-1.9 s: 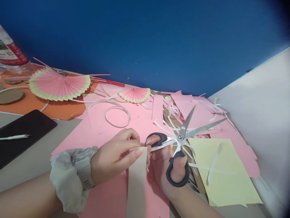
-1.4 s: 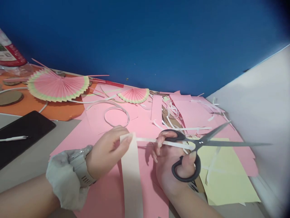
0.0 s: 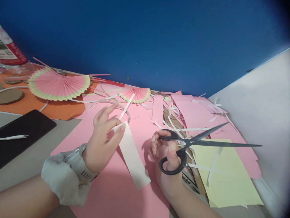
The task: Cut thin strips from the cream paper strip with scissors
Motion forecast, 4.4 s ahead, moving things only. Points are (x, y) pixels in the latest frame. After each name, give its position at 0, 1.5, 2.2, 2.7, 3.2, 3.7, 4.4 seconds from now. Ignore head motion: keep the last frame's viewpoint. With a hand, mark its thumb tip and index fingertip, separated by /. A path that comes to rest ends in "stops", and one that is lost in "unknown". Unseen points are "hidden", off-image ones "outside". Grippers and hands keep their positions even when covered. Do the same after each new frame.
black-handled scissors: hidden hidden (174, 146) (147, 141) (137, 152) stops
wide cream paper strip: (132, 156) (121, 148) (127, 114) (105, 100) (105, 106) (109, 93) (110, 88)
left hand: (123, 126)/(122, 135) (107, 111)/(103, 121) (139, 148)/(141, 155) (126, 128)/(128, 142) (123, 132)/(121, 149) (125, 130)/(121, 152) (125, 132)/(117, 149)

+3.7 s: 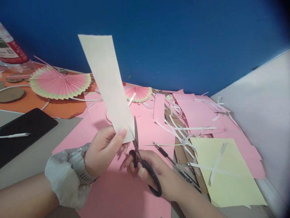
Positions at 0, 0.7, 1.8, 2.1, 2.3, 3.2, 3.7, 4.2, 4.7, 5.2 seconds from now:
wide cream paper strip: (110, 91) (111, 86) (109, 90) (109, 89) (109, 89) (109, 89) (112, 94) (114, 99) stops
right hand: (141, 168)/(125, 172) (140, 171)/(129, 175) (136, 168)/(136, 175) (135, 166)/(135, 175) (137, 167)/(133, 175) (135, 166)/(135, 175) (137, 167)/(135, 175) (136, 166)/(134, 175) stops

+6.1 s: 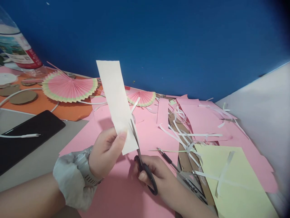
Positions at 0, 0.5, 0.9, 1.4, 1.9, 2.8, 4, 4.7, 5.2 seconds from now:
left hand: (125, 130)/(122, 147) (125, 130)/(122, 148) (125, 130)/(122, 149) (125, 130)/(121, 148) (119, 125)/(119, 140) (118, 126)/(119, 141) (118, 126)/(116, 142) stops

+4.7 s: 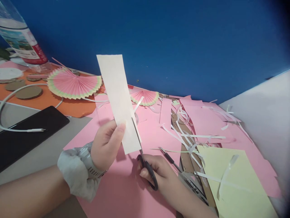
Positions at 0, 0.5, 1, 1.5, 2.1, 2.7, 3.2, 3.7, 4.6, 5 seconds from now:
black-handled scissors: (141, 151) (141, 151) (145, 155) (149, 153) (151, 152) (152, 151) (152, 151) (153, 149) (148, 154) (147, 154)
wide cream paper strip: (120, 104) (120, 104) (130, 112) (140, 120) (144, 126) (144, 125) (143, 125) (144, 124) (138, 130) (136, 130)
right hand: (138, 168)/(145, 180) (138, 170)/(142, 181) (149, 174)/(136, 178) (152, 171)/(136, 176) (154, 168)/(144, 172) (155, 168)/(142, 171) (155, 166)/(137, 168) (154, 165)/(134, 165) (149, 172)/(135, 165) (150, 172)/(136, 172)

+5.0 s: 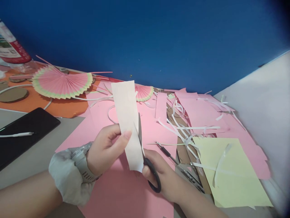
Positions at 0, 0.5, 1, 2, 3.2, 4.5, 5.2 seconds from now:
wide cream paper strip: (129, 126) (129, 126) (129, 128) (129, 127) (128, 124) (136, 136) (135, 135)
left hand: (131, 131)/(129, 146) (130, 130)/(128, 145) (129, 130)/(129, 146) (130, 130)/(128, 147) (129, 129)/(130, 145) (136, 137)/(132, 155) (137, 137)/(133, 155)
right hand: (143, 167)/(132, 168) (141, 165)/(136, 173) (142, 167)/(137, 172) (140, 165)/(139, 171) (140, 163)/(144, 171) (145, 164)/(128, 162) (144, 162)/(126, 149)

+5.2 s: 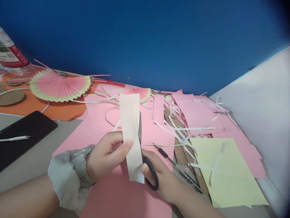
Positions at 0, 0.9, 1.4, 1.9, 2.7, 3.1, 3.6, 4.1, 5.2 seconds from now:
wide cream paper strip: (132, 137) (132, 137) (131, 136) (131, 135) (127, 139) (130, 148) (131, 147) stops
left hand: (134, 139)/(130, 157) (133, 139)/(130, 158) (134, 139)/(130, 157) (134, 138)/(130, 156) (124, 129)/(125, 141) (130, 135)/(125, 151) (130, 135)/(125, 151) stops
right hand: (140, 164)/(124, 151) (140, 163)/(122, 156) (139, 163)/(123, 163) (138, 162)/(127, 169) (136, 166)/(139, 174) (140, 169)/(130, 172) (140, 167)/(128, 170) (140, 167)/(132, 174) (137, 166)/(136, 172)

